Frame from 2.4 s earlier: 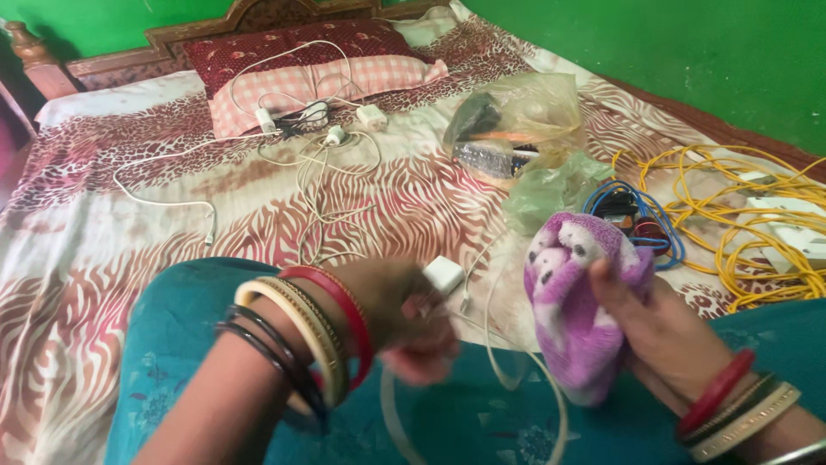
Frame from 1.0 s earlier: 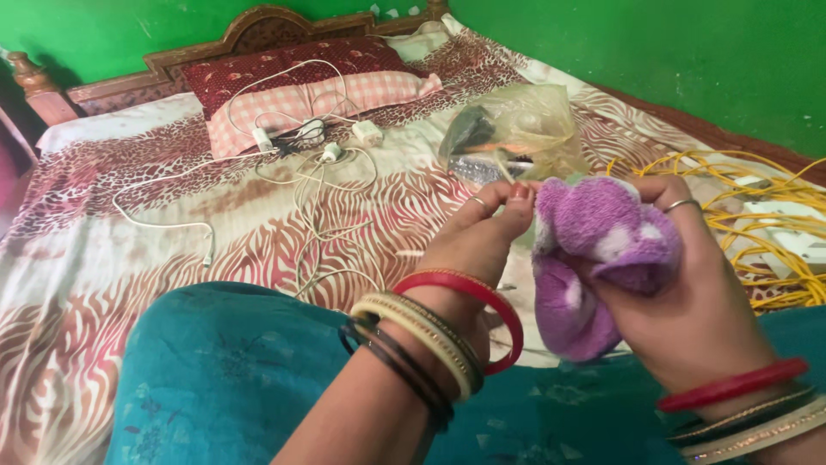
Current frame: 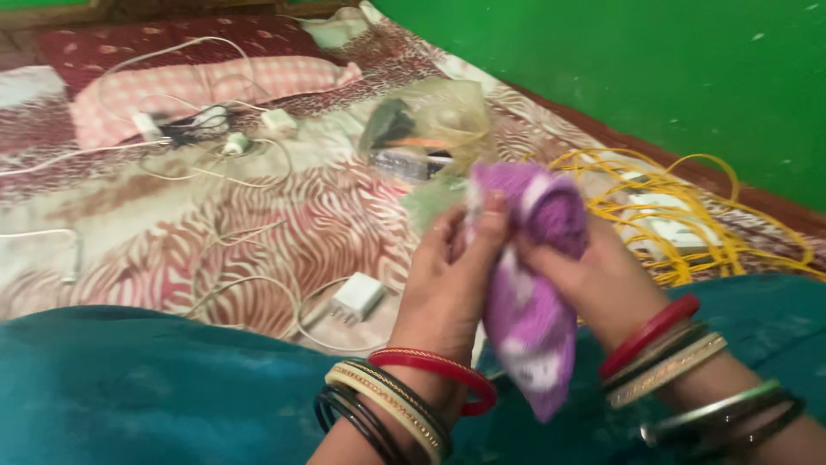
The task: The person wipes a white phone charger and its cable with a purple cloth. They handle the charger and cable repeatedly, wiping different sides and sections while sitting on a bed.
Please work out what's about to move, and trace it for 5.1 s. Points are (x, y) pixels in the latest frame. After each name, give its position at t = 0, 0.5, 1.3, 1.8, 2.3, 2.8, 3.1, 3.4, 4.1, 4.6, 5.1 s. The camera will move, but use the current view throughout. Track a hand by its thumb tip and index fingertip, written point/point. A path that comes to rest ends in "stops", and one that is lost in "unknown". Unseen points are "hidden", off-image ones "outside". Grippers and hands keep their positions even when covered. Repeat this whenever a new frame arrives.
purple and white cloth: (532, 278) (516, 340) (511, 281) (454, 263) (522, 302) (494, 312) (611, 288) (503, 260) (493, 283) (569, 278) (524, 231)
white USB cable: (303, 316) (340, 215) (273, 176) (251, 177) (297, 189) (270, 176) (271, 179) (325, 154) (306, 183) (301, 206) (424, 163)
left hand: (485, 206)/(483, 201) (281, 162)/(315, 157) (434, 187)/(471, 179) (397, 203)/(431, 182) (458, 212)/(493, 188) (403, 206)/(435, 182) (375, 208)/(375, 210) (464, 217)/(485, 195) (430, 196)/(458, 181) (397, 217)/(411, 200) (513, 295)/(501, 294)
right hand: (521, 243)/(507, 218) (506, 355)/(504, 307) (511, 278)/(501, 232) (458, 312)/(446, 246) (503, 265)/(498, 251) (494, 325)/(508, 245) (598, 275)/(596, 263) (541, 318)/(504, 302) (502, 306)/(488, 264) (558, 259)/(551, 237) (523, 243)/(513, 223)

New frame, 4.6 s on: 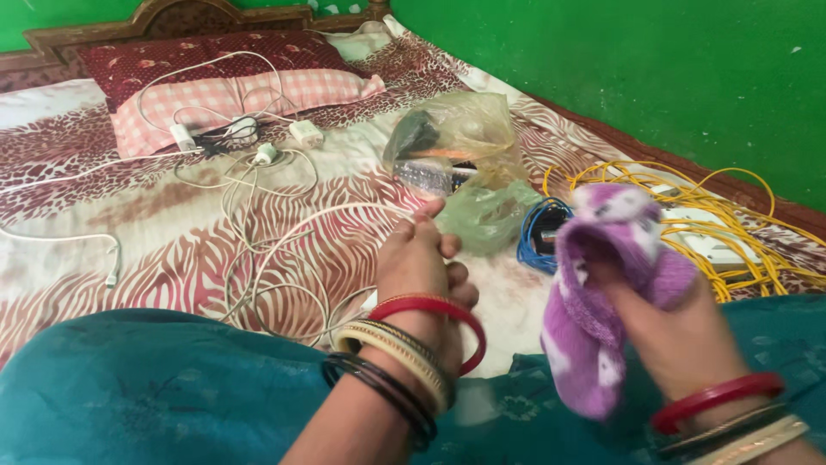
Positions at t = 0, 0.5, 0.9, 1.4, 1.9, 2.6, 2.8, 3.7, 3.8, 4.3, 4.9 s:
purple and white cloth: (604, 284) (556, 237) (628, 231) (596, 244) (598, 240) (571, 277) (621, 225) (687, 203) (656, 215) (650, 252) (599, 264)
white USB cable: (336, 209) (458, 169) (486, 260) (513, 250) (593, 249) (503, 264) (569, 264) (611, 263) (593, 292) (600, 288) (481, 316)
left hand: (429, 221)/(442, 204) (551, 300)/(535, 298) (584, 299)/(573, 299) (552, 277)/(542, 276) (585, 311)/(560, 298) (529, 281)/(524, 294) (556, 290)/(562, 314) (569, 314)/(579, 332) (578, 308)/(591, 307) (572, 314)/(591, 345) (528, 289)/(563, 309)
right hand: (594, 265)/(584, 243) (555, 248)/(544, 228) (629, 194)/(624, 171) (594, 247)/(596, 218) (579, 258)/(571, 242) (570, 274)/(558, 249) (632, 199)/(621, 186) (675, 178)/(664, 160) (654, 210)/(637, 183) (659, 213)/(637, 208) (584, 293)/(571, 281)

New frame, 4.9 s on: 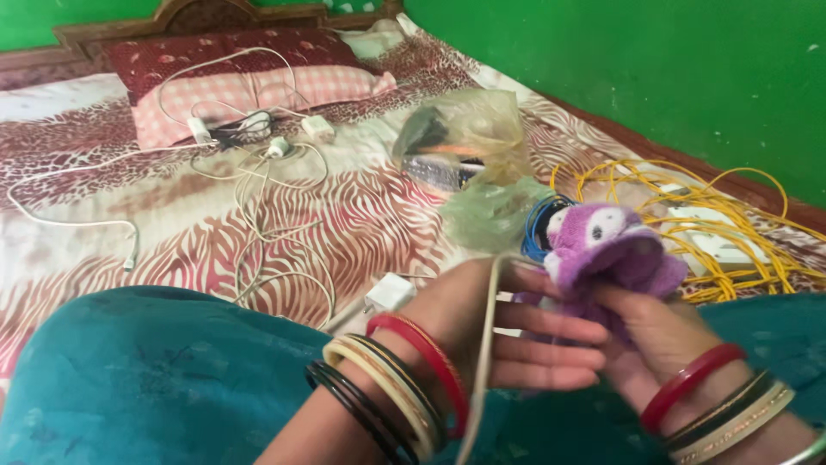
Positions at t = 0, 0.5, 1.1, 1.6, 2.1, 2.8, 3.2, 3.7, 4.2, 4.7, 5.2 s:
purple and white cloth: (609, 256) (571, 269) (559, 280) (625, 250) (554, 286) (543, 290) (599, 239) (611, 275) (566, 299) (596, 293) (632, 270)
white USB cable: (490, 304) (413, 339) (500, 407) (532, 293) (513, 308) (518, 402) (571, 356) (510, 421) (512, 440) (474, 442) (458, 420)
left hand: (537, 275)/(572, 296) (525, 300)/(508, 281) (542, 300)/(552, 334) (491, 341)/(509, 359) (499, 337)/(494, 328) (531, 310)/(506, 323) (581, 350)/(570, 354) (502, 243)/(534, 281) (524, 284)/(524, 300) (515, 272)/(518, 302) (475, 267)/(495, 289)
right hand: (593, 283)/(581, 272) (556, 270)/(527, 267) (555, 313)/(537, 321) (637, 234)/(623, 226) (569, 265)/(554, 254) (545, 284)/(521, 273) (581, 262)/(558, 254) (616, 264)/(607, 252) (573, 294)/(543, 280) (585, 277)/(569, 251) (646, 262)/(620, 232)

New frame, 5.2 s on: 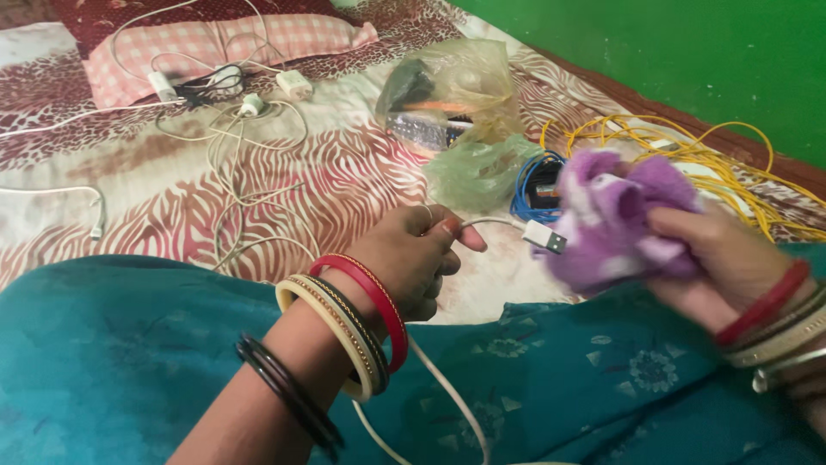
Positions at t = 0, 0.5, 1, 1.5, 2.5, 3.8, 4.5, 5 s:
purple and white cloth: (617, 222) (558, 273) (559, 273) (627, 226) (533, 251) (537, 340) (531, 307) (545, 312)
white USB cable: (439, 375) (510, 380) (532, 357) (552, 369) (590, 318) (423, 218) (518, 301) (483, 292)
left hand: (456, 222)/(476, 245) (506, 267)/(488, 249) (505, 204)/(510, 223) (556, 214)/(562, 227) (501, 153)/(529, 151) (351, 125)/(363, 113) (453, 198)/(461, 196) (425, 195)/(474, 213)
right hand: (631, 212)/(606, 183) (533, 259)/(551, 221) (541, 262)/(531, 202) (642, 171)/(635, 179) (514, 213)/(489, 201) (517, 345)/(496, 311) (527, 267)/(498, 239) (537, 272)/(516, 241)

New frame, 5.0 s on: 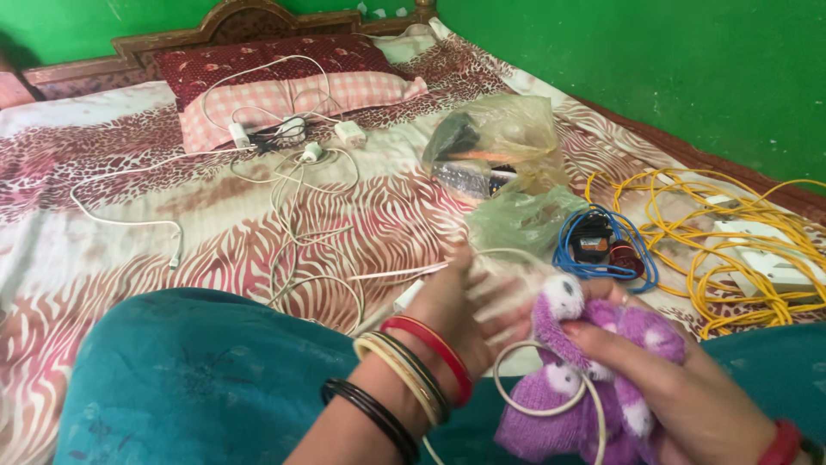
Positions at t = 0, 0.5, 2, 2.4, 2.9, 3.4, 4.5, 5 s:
purple and white cloth: (587, 372) (596, 397) (598, 366) (700, 278) (549, 320) stops
white USB cable: (523, 346) (476, 258) (513, 242) (404, 221) (452, 252) (557, 256) (635, 217) (705, 302)
left hand: (468, 248)/(515, 266) (444, 214)/(481, 202) (494, 213)/(534, 231) (419, 238)/(436, 240) (456, 244)/(467, 254) (560, 303)/(556, 309) (525, 300)/(504, 261) (504, 292)/(509, 281)
right hand: (579, 331)/(557, 297) (580, 348)/(551, 305) (559, 319)/(531, 293) (690, 228)/(675, 215) (648, 271)/(628, 256) (600, 230)/(568, 227) (713, 235)/(659, 233) (759, 236)/(747, 211)

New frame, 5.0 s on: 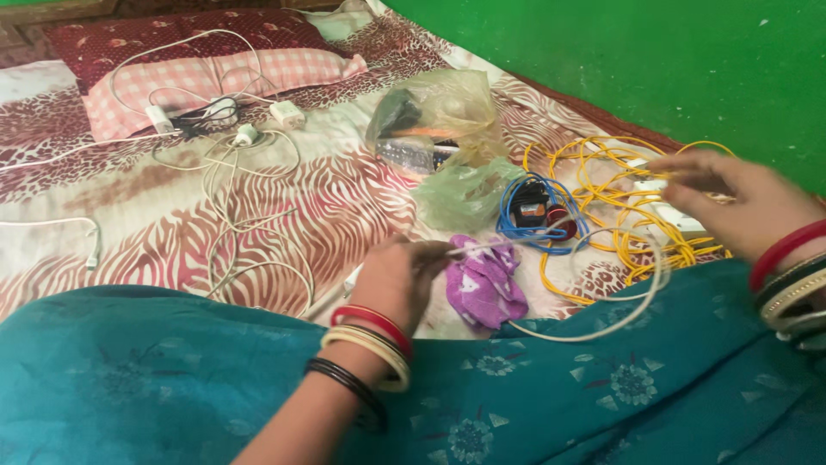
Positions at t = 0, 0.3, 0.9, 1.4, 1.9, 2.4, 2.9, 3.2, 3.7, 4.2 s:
white USB cable: (619, 252) (594, 239) (602, 265) (589, 257) (603, 251) (548, 250) (559, 264) (601, 293) (603, 319) (588, 303)
white charger adapter: (354, 278) (354, 278) (373, 269) (370, 250) (376, 240) (451, 244) (487, 255) (487, 257) (481, 273) (478, 202)
left hand: (443, 260)/(448, 249) (506, 321)/(513, 307) (393, 282)/(358, 251) (394, 270)/(345, 229) (424, 268)/(384, 226) (490, 290)/(462, 227) (520, 314)/(485, 230) (520, 296)/(489, 254) (515, 309)/(499, 275) (465, 206)/(432, 185)
right hand: (663, 190)/(653, 169) (467, 273)/(443, 269) (409, 324)/(422, 307) (417, 303)/(436, 281) (457, 240)/(439, 221) (556, 246)/(537, 233) (549, 249)/(534, 240) (550, 246)/(541, 244) (544, 272)/(533, 269) (556, 221)/(543, 218)

